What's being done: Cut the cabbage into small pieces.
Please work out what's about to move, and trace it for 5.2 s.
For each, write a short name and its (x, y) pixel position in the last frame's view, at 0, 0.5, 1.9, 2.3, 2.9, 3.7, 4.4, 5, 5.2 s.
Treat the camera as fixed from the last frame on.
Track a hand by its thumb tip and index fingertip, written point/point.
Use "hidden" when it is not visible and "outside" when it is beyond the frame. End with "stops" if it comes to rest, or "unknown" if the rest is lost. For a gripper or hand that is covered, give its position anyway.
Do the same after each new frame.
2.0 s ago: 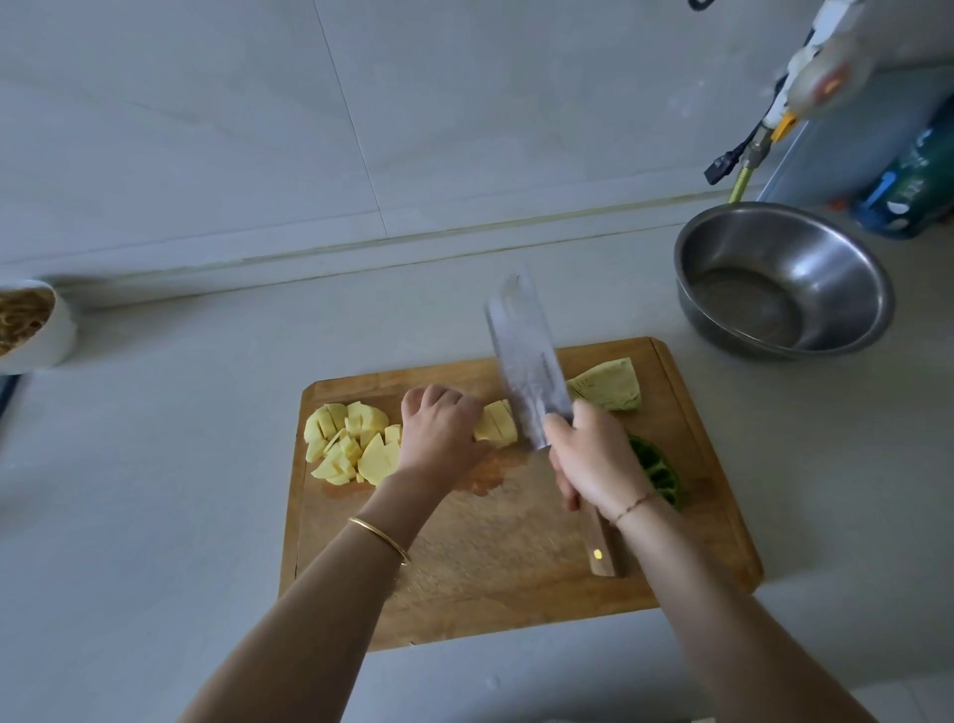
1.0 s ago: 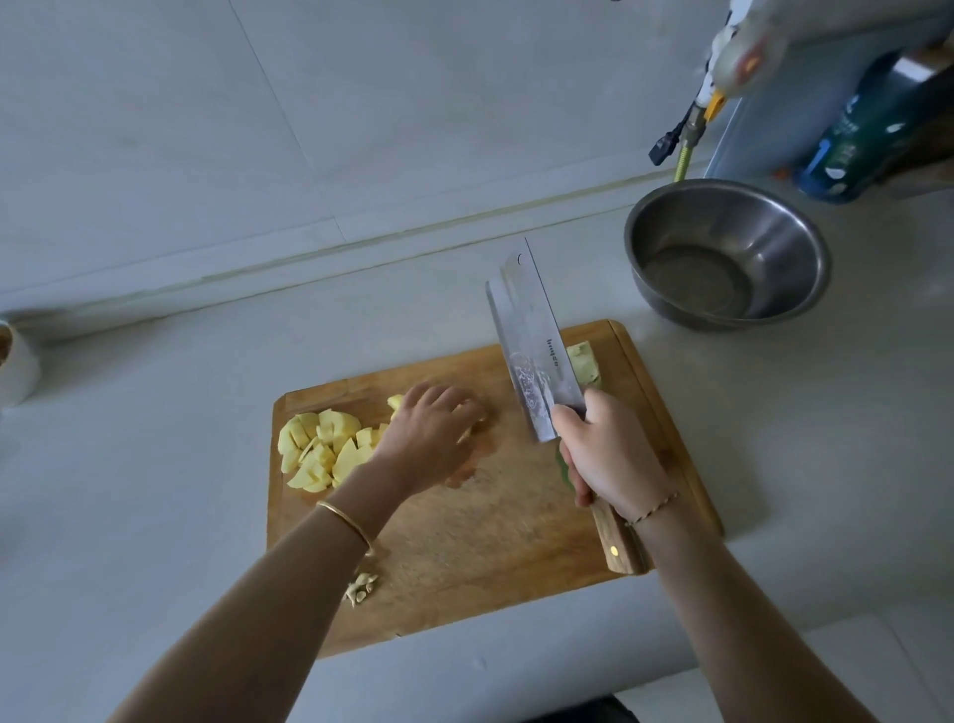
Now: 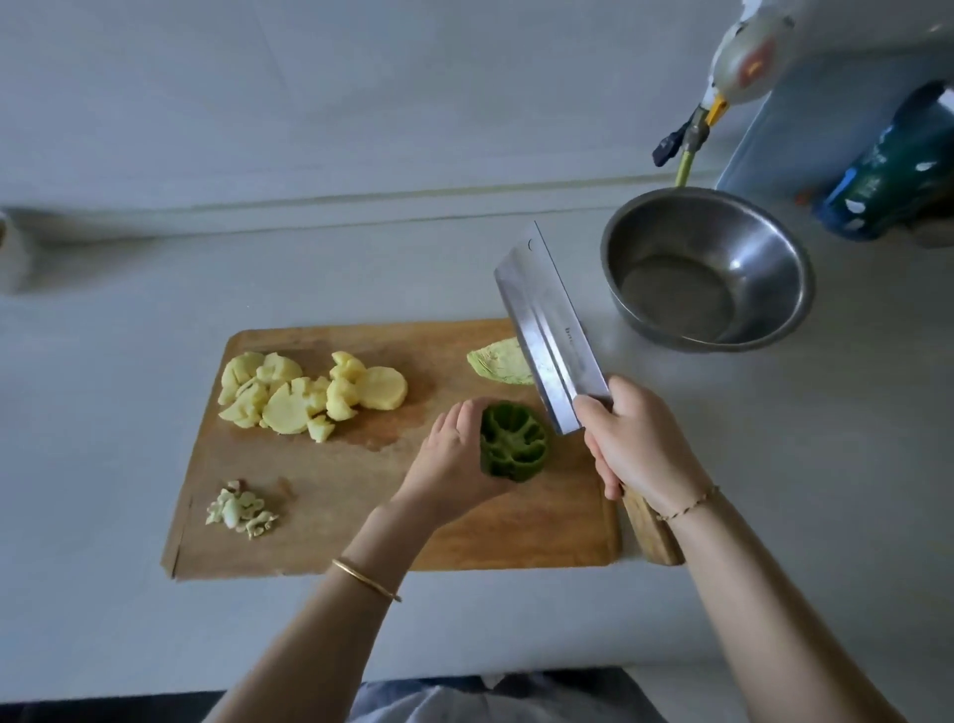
steel cleaver with wooden handle: (560, 355) (591, 329) (546, 348) (540, 355) (549, 337) (530, 335) (533, 333) (518, 339) (513, 337)
green bell pepper: (513, 441) (530, 474) stops
left hand: (522, 481)/(493, 396) (521, 526)/(513, 419) (510, 351)/(482, 331) (523, 366)/(478, 347) (506, 376)/(485, 346) (522, 368)/(495, 371) (509, 381)/(474, 362) stops
right hand: (583, 396)/(602, 423) (609, 376)/(616, 404) (574, 380)/(586, 399) (571, 387)/(580, 403) (578, 368)/(586, 388) (554, 365)/(556, 378) (558, 363)/(562, 380) (543, 365)/(541, 377) (538, 366)/(542, 383)

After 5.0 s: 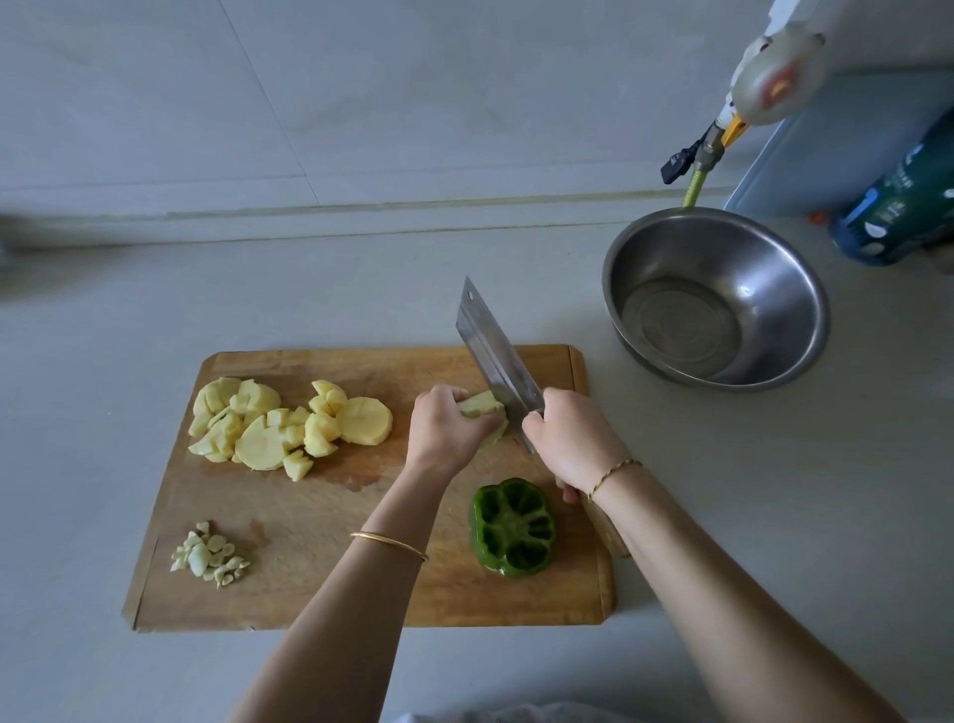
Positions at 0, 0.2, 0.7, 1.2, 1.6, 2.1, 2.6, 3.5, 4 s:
steel cleaver with wooden handle: (511, 377) (506, 375) (512, 376) (531, 363) (511, 377) (499, 378) (490, 374) (502, 379) (492, 385)
left hand: (502, 412)/(474, 403) (500, 412)/(469, 397) (495, 421)/(458, 397) (493, 415)/(457, 391) (492, 419)/(460, 396) (493, 420)/(468, 397) (497, 424)/(468, 401) (479, 406)/(450, 395) (482, 404)/(455, 397)
right hand: (538, 407)/(535, 418) (532, 407)/(536, 427) (536, 411)/(543, 432) (556, 398)/(562, 428) (542, 407)/(543, 429) (528, 404)/(527, 418) (512, 411)/(511, 425) (535, 411)/(536, 432) (524, 412)/(525, 429)

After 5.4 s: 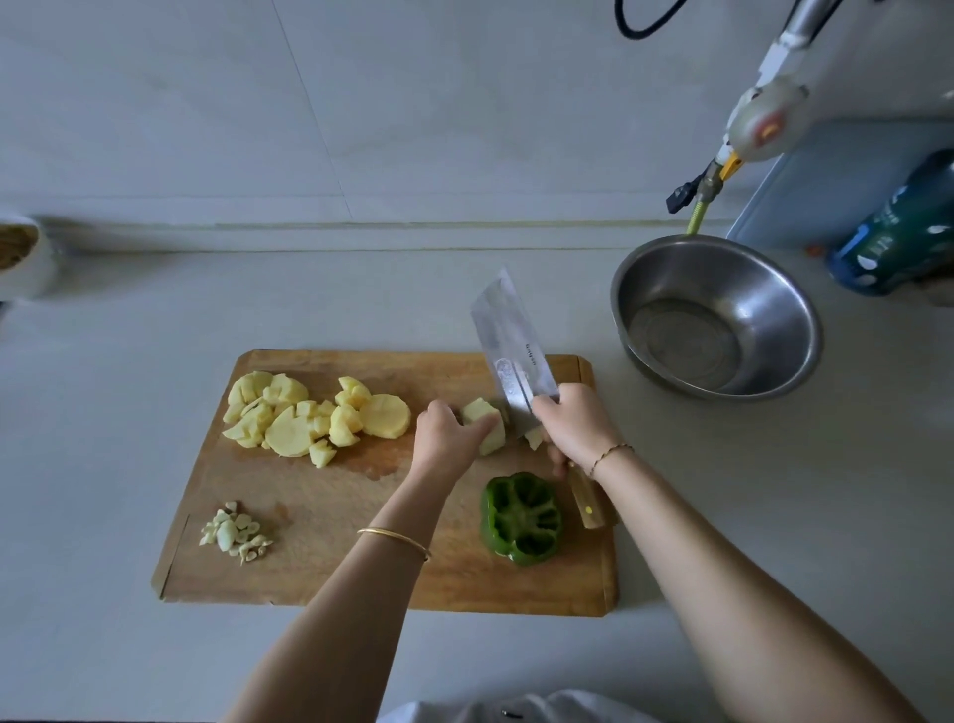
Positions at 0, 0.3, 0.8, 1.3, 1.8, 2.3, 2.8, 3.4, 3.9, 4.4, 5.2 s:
steel cleaver with wooden handle: (520, 371) (540, 360) (520, 378) (513, 380) (505, 385) (492, 383) (505, 371) (505, 379) (490, 376) (477, 375) (516, 360)
left hand: (497, 412)/(464, 418) (496, 407)/(468, 402) (494, 405)/(466, 403) (496, 407)/(467, 404) (493, 404)/(468, 404) (490, 407)/(475, 411) (496, 402)/(468, 402) (484, 407)/(466, 407) (483, 409)/(471, 408) (478, 407)/(468, 404) (460, 420)/(464, 404)
right hand: (543, 403)/(548, 421) (564, 395)/(569, 406) (545, 406)/(547, 427) (535, 402)/(533, 419) (527, 408)/(523, 407) (506, 413)/(505, 427) (525, 400)/(526, 419) (530, 409)/(533, 430) (508, 405)/(505, 415) (490, 400)/(494, 413) (540, 393)/(544, 404)

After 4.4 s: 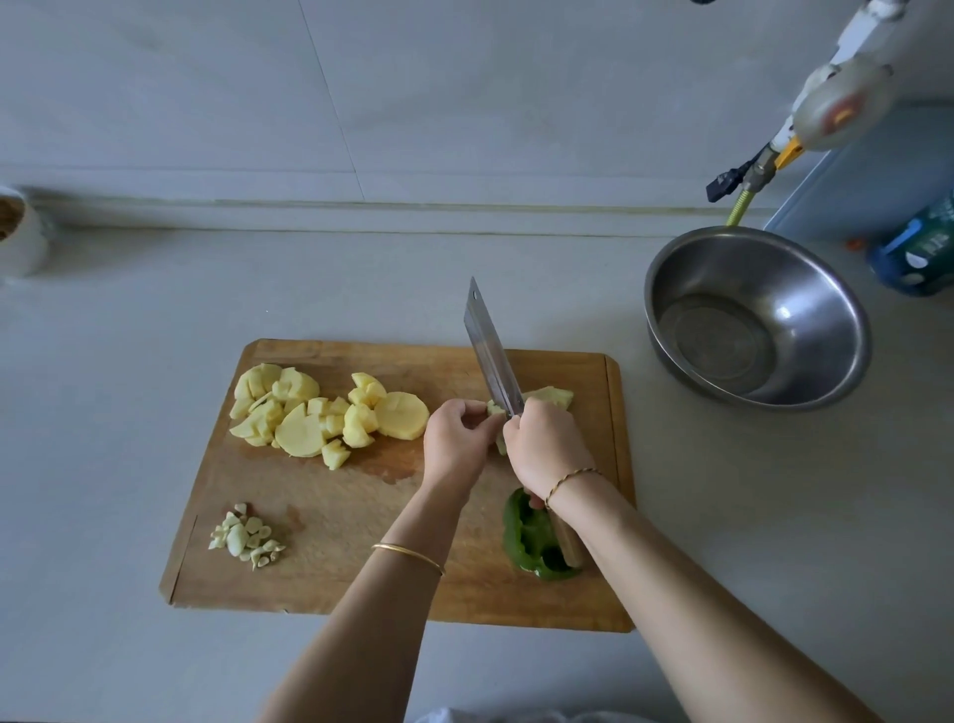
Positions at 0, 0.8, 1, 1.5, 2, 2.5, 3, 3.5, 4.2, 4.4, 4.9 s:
steel cleaver with wooden handle: (501, 377) (547, 365) (578, 359) (601, 374) (585, 378) (582, 370) (532, 385) (534, 386) (512, 393) (497, 381) (519, 381)
pale green cabbage: (498, 420) (524, 427) (524, 427) (537, 425) (533, 424) (532, 424) (505, 425) (502, 424) (491, 421) stops
left hand: (500, 410)/(490, 406) (481, 423)/(484, 405) (479, 424)/(484, 383) (480, 425)/(523, 386) (504, 440)/(511, 391) (512, 437)/(491, 409) (514, 449)/(472, 412) (499, 438)/(477, 406) (488, 429)/(477, 415) (484, 427)/(476, 422) (489, 429)/(479, 410)
right hand: (516, 405)/(518, 417) (572, 402)/(578, 415) (599, 399)/(605, 414) (623, 416)/(627, 435) (605, 420)/(606, 440) (600, 410)/(602, 434) (556, 416)/(565, 447) (559, 419)/(567, 445) (538, 422)/(532, 423) (522, 419)/(519, 431) (541, 411)/(539, 433)

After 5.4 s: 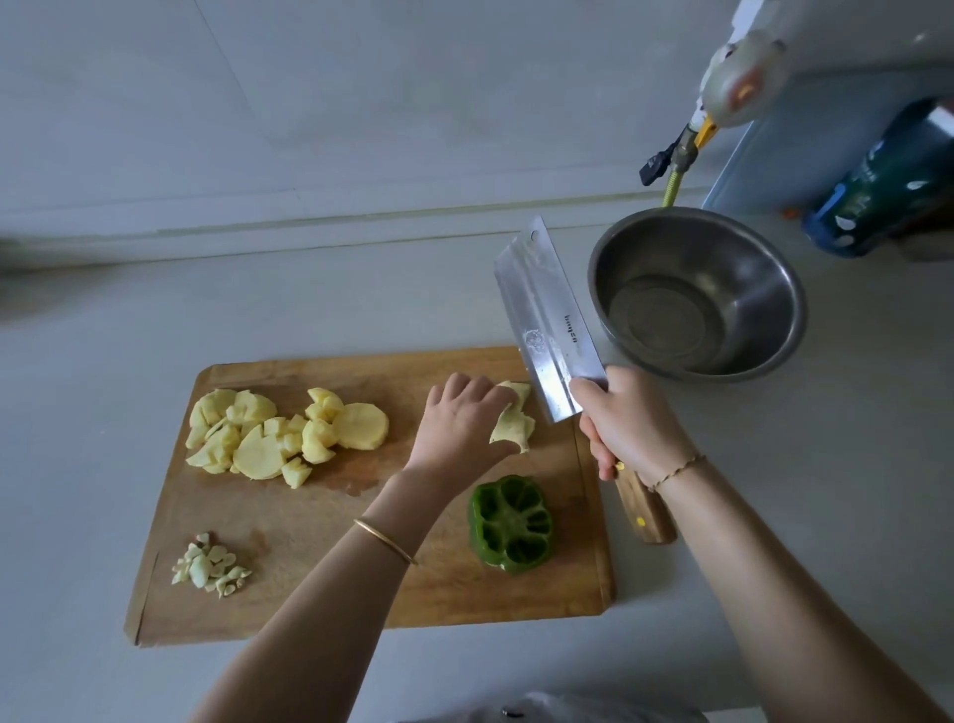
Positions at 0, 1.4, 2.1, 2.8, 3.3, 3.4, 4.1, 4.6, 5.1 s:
steel cleaver with wooden handle: (556, 343) (475, 374) (451, 397) (461, 384) (449, 398) (444, 399) (478, 356) (519, 374) (528, 421)
pale green cabbage: (508, 417) (440, 433) (417, 449) (432, 446) (425, 446) (424, 446) (474, 459) stops
left hand: (519, 440)/(513, 389) (415, 442)/(398, 447) (421, 444)/(406, 448) (423, 445)/(416, 428) (422, 448)/(419, 436) (418, 445)/(417, 439) (432, 433)/(433, 420) (424, 436)/(421, 405) (535, 560)/(487, 462)
right hand: (579, 388)/(585, 411) (503, 408)/(504, 424) (475, 420)/(476, 437) (491, 415)/(484, 426) (477, 425)/(474, 411) (471, 424)/(471, 409) (501, 389)/(499, 405) (550, 406)/(562, 429) (556, 454)/(574, 485)

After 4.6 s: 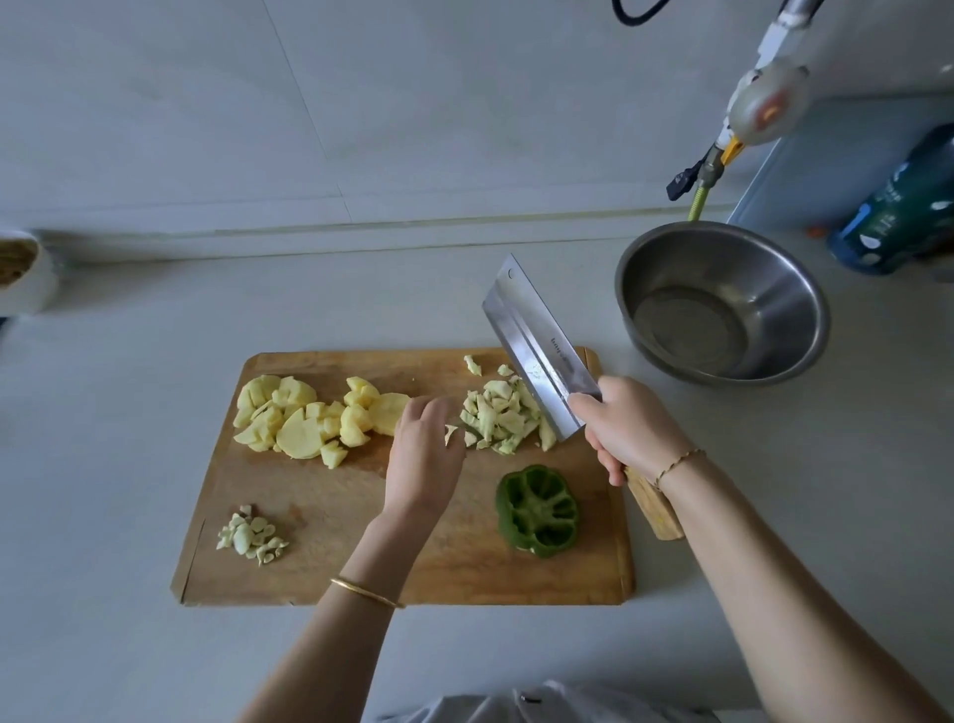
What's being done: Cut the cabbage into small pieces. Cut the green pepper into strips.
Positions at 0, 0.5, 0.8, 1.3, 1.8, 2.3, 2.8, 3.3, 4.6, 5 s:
steel cleaver with wooden handle: (549, 367) (556, 410) (526, 439) (479, 450) (497, 418) (488, 455) (507, 412) (537, 383) (551, 416) (556, 403)
green bell pepper: (537, 510) (539, 505) (453, 518) (418, 504) (446, 493) (455, 508) (469, 509) (483, 510) stops
left hand: (454, 425)/(452, 396) (557, 547)/(513, 452) (483, 527)/(418, 496) (416, 480)/(388, 506) (410, 464)/(458, 518) (412, 475)/(394, 499) (480, 472)/(469, 414) (512, 425)/(489, 375) (484, 421)/(490, 377) (466, 390)/(460, 397)
right hand: (577, 398)/(588, 420) (582, 443)/(599, 472) (558, 464)/(577, 495) (501, 480)/(505, 499) (517, 449)/(524, 466) (527, 485)/(545, 509) (531, 447)/(540, 474) (555, 423)/(545, 430) (598, 448)/(600, 422) (603, 457)/(621, 427)

